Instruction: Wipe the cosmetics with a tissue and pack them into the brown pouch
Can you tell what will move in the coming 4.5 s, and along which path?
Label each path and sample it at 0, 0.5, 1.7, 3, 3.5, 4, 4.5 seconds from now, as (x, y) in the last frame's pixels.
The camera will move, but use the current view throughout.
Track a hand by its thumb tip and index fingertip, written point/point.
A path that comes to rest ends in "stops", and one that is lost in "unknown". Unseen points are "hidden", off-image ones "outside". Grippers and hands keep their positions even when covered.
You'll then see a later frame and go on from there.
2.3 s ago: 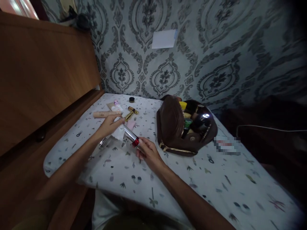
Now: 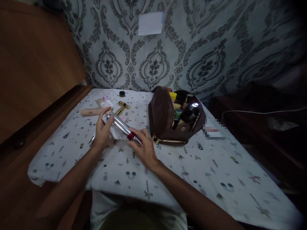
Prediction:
silver bottle with red band: (125, 130) (130, 128) (155, 116) (202, 78) (178, 102) (181, 106) (182, 106)
white tissue: (118, 136) (110, 132) hidden (167, 104) (163, 107) stops
right hand: (128, 141)/(129, 128) (134, 134)/(140, 125) (173, 135)/(173, 125) (223, 60)/(211, 72) (184, 98)/(185, 97) (186, 106)/(183, 101) (188, 105)/(182, 98)

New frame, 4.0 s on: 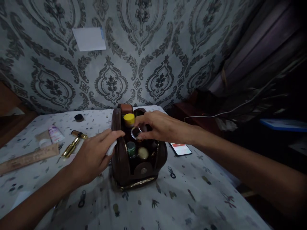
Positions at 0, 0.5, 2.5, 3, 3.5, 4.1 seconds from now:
white tissue: (111, 148) (110, 150) (109, 152) (103, 158) outside hidden
left hand: (110, 146)/(125, 136) (107, 146)/(124, 134) (108, 154)/(121, 136) (104, 156)/(116, 137) outside/(119, 219) (60, 187)/(77, 171)
right hand: (138, 137)/(134, 130) (139, 137)/(132, 128) (146, 135)/(143, 139) (147, 131)/(148, 136) (57, 216)/(59, 204) (45, 171)/(46, 184)

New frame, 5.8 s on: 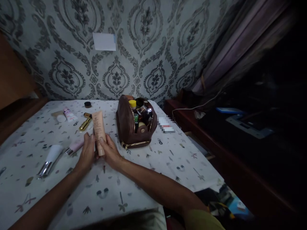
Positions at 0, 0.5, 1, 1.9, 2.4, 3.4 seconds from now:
white tissue: (94, 146) (94, 143) (86, 142) (72, 131) (76, 134) hidden
peach cosmetic tube: (99, 132) (99, 133) (96, 144) (96, 144) (97, 151) (98, 151)
left hand: (93, 133)/(93, 132) (96, 136)/(94, 135) (86, 132)/(85, 127) (73, 128)/(74, 137) (77, 131)/(76, 139) (72, 130)/(76, 140)
right hand: (100, 138)/(98, 137) (101, 138)/(98, 136) (97, 146)/(93, 145) (96, 151)/(92, 148) (93, 155)/(90, 153) (97, 148)/(97, 148)

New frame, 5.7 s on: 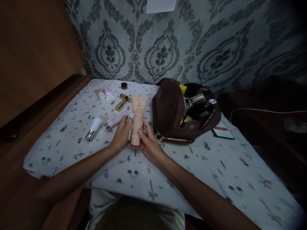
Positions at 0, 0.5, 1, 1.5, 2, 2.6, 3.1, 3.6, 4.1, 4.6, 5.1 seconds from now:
white tissue: (130, 128) (135, 126) (139, 124) (133, 125) (121, 117) (121, 116) (122, 115) (126, 133) (134, 132) (137, 135) (173, 117)
peach cosmetic tube: (138, 120) (139, 118) (145, 131) (144, 129) (135, 133) (135, 141) (132, 126) (135, 121) (147, 115) (157, 127) (303, 136)
left hand: (131, 118)/(134, 121) (134, 120)/(135, 119) (139, 132)/(143, 127) (137, 135)/(141, 127) (129, 122)/(128, 120) (132, 125)/(135, 125) (122, 113)/(120, 112) (130, 114)/(138, 121) (141, 130)/(145, 121) (137, 141)/(144, 129) (183, 123)/(184, 119)
right hand: (138, 130)/(138, 121) (143, 125)/(139, 119) (146, 127)/(152, 122) (154, 121)/(157, 123) (141, 131)/(141, 132) (136, 132)/(131, 138) (137, 133)/(130, 129) (136, 132)/(132, 130) (142, 130)/(139, 129) (156, 137)/(152, 129) outside

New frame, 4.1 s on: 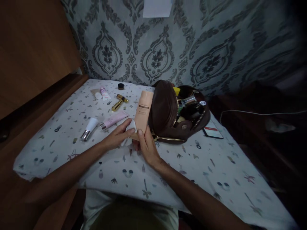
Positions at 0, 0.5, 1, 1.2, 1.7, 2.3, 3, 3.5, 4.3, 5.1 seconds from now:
white tissue: (130, 132) (133, 135) (166, 118) (177, 103) (169, 104) (168, 105) (171, 104) (174, 103) (174, 103) (167, 102)
peach cosmetic tube: (142, 115) (152, 127) (272, 134) outside (228, 74) (186, 86) (186, 88) (187, 92) (182, 96) (189, 92)
left hand: (136, 129)/(140, 122) (132, 141)/(139, 129) (176, 123)/(176, 119) (175, 103)/(185, 99) (168, 104)/(173, 99) (166, 105)/(175, 99) (168, 104)/(178, 99) (169, 103)/(181, 99) (169, 103)/(181, 98) (164, 104)/(174, 92)
right hand: (138, 129)/(135, 129) (150, 136)/(147, 129) outside outside (237, 68)/(236, 62) (187, 86)/(185, 84) (187, 90)/(187, 89) (186, 96)/(192, 95) (178, 84)/(176, 87) (185, 77)/(191, 90)

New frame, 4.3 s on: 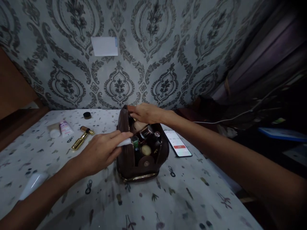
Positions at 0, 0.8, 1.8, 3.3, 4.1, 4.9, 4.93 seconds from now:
white tissue: (125, 142) (117, 142) (31, 156) (115, 115) (122, 120) stops
peach cosmetic tube: (139, 125) (141, 123) (138, 125) (136, 104) (150, 138) (160, 127) (161, 125)
left hand: (118, 143)/(132, 134) (114, 146)/(123, 129) (42, 160)/(47, 152) (134, 132)/(128, 99) (155, 110)/(130, 123) (148, 115)/(134, 123) (147, 117)/(135, 124)
right hand: (131, 115)/(133, 116) (134, 110)/(143, 121) (140, 124)/(138, 120) (127, 92)/(133, 85) (158, 143)/(149, 138) (192, 144)/(178, 132) (194, 141)/(180, 130)

